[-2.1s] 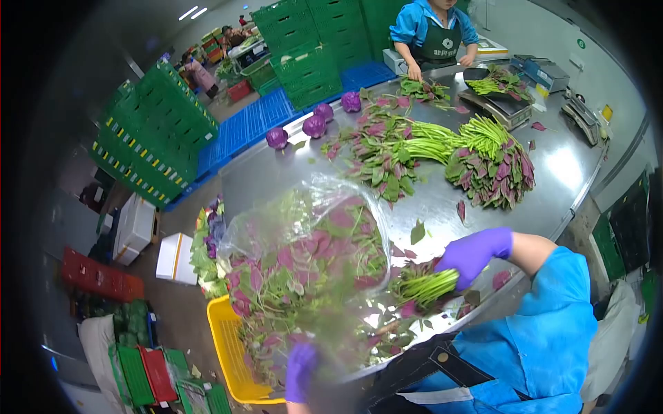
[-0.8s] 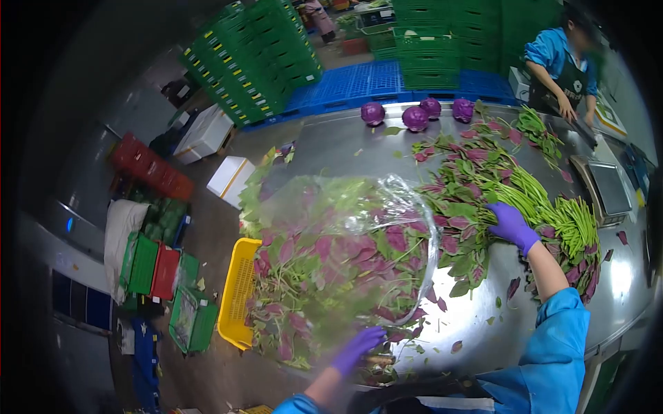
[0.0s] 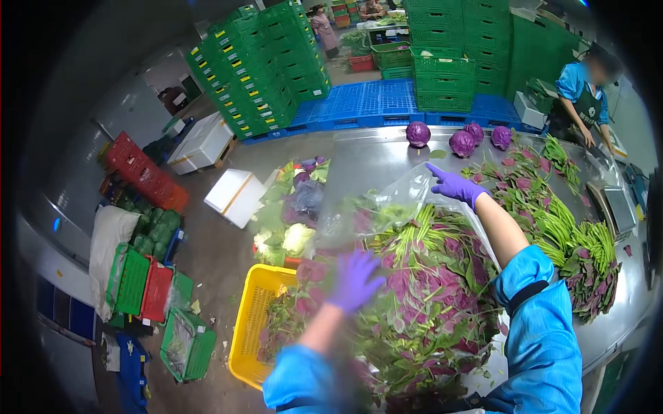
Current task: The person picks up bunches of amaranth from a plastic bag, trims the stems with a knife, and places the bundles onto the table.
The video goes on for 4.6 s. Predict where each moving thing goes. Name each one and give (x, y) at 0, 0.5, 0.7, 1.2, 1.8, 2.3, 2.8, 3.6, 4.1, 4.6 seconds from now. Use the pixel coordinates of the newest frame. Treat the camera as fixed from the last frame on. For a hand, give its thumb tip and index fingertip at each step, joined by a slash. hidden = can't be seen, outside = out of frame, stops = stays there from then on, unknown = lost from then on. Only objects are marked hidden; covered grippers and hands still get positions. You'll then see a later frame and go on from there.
bunch of amaranth: (412, 254) (412, 254) (412, 254) (412, 254) (408, 246) (306, 368) (387, 376) (379, 375) (381, 373) (387, 374)
left hand: (381, 281)/(377, 259) (325, 225)/(318, 207) (320, 239)/(317, 234) (381, 235)/(365, 220) (405, 222)/(400, 214) (271, 379)/(226, 337) (452, 404)/(449, 384) (425, 399)/(419, 384) (435, 396)/(428, 381) (442, 399)/(429, 388)
right hand: (433, 190)/(426, 164) (425, 190)/(426, 179) (454, 206)/(453, 204) (487, 196)/(483, 190) (563, 289)/(559, 282) (527, 337)/(519, 327) (444, 410)/(440, 381) (453, 400)/(448, 394) (466, 411)/(459, 404) (451, 410)/(445, 408)

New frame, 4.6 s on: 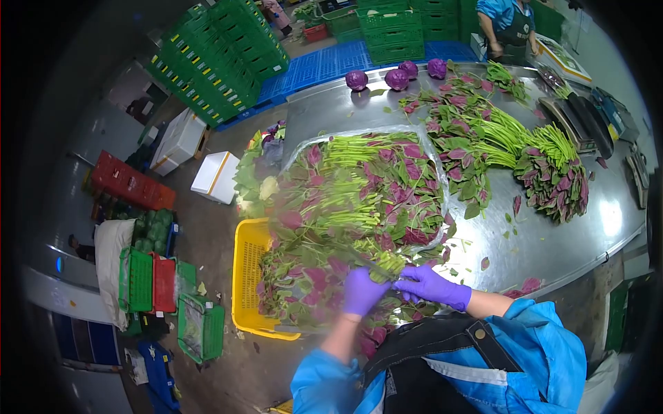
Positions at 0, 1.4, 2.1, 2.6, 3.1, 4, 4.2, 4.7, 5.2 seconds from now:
bunch of amaranth: (350, 275) (369, 274) (391, 304) (372, 290) (352, 300) (358, 296) (361, 295) (365, 300) (365, 300)
wooden-handled knife: (377, 269) (438, 292) stops
left hand: (391, 281)/(379, 272) (365, 293)/(337, 256) (372, 313)/(390, 301) (361, 304)/(377, 296) (334, 331)/(347, 317) (345, 338)/(343, 319) (358, 333)/(355, 316) (350, 345)/(347, 326) (359, 329)/(358, 328)
right hand: (397, 285)/(394, 287) (425, 300)/(412, 284) (450, 284)/(428, 272) (417, 260)/(398, 238) (414, 256)/(406, 248) (391, 253)/(396, 208) (373, 296)/(370, 240) (412, 229)/(405, 203) (380, 285)/(367, 251)

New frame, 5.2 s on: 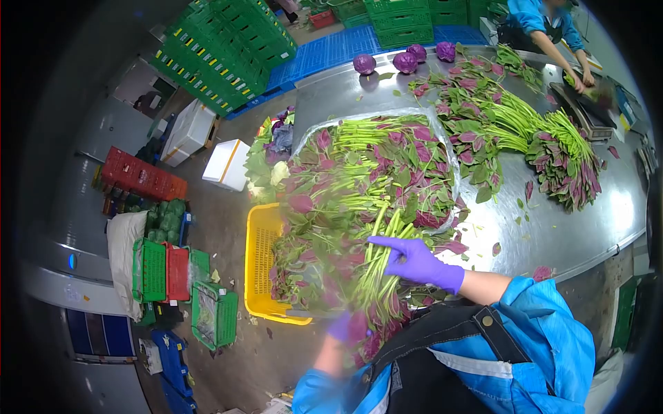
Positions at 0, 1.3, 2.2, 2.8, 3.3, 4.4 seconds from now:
bunch of amaranth: (375, 285) (393, 294) hidden hidden (363, 280) (360, 271)
left hand: (368, 314)/(367, 313) (383, 334)/(376, 292) unknown
right hand: (389, 268)/(376, 233) (409, 217)/(396, 188) (422, 208)/(414, 185) (405, 244)/(392, 241) (389, 282)/(368, 261) (404, 222)/(396, 214)

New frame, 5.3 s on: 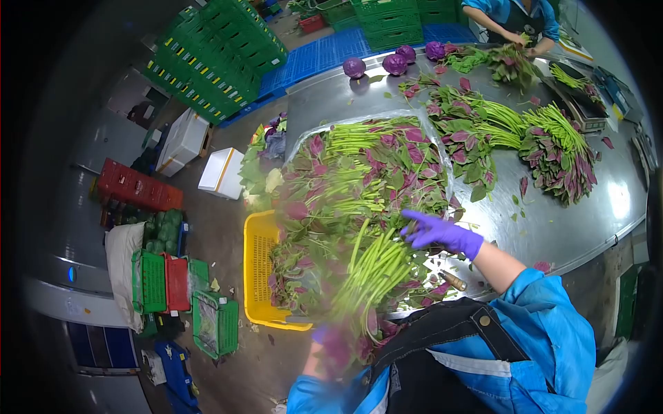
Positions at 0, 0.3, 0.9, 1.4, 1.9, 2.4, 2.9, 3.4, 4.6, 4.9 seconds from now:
bunch of amaranth: hidden hidden (371, 290) (373, 299) (348, 279) (354, 280) (346, 282) (326, 263) (317, 256) (317, 249)
right hand: (415, 244)/(402, 218) (413, 244)/(397, 220) (404, 265)/(390, 225) (426, 314)/(409, 308) (379, 315)/(375, 308) (383, 308)/(380, 309) (387, 304)/(383, 302) (400, 237)/(400, 237) (387, 246)/(381, 250) (362, 253)/(359, 248)

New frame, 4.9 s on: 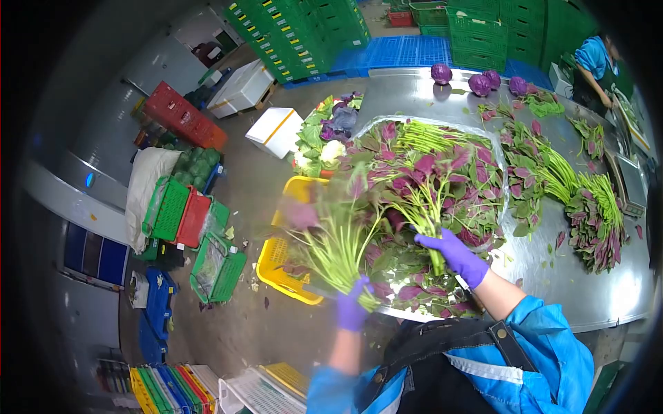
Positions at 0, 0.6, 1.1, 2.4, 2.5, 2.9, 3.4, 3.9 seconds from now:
bunch of amaranth: (375, 226) (390, 253) (373, 232) (387, 263) (388, 260) stops
left hand: (364, 282)/(362, 276) (383, 305)/(390, 293) (363, 295)/(362, 290) (405, 304)/(414, 293) (413, 305)/(418, 292) (410, 310)/(413, 292) (411, 303)/(414, 291) (408, 301)/(411, 287)
right hand: (418, 244)/(414, 238) (410, 296)/(402, 294) (440, 264)/(433, 254) (408, 300)/(424, 286) (407, 290)/(421, 278) (438, 299)/(436, 299) (409, 239)/(404, 240) (412, 271)/(413, 272)

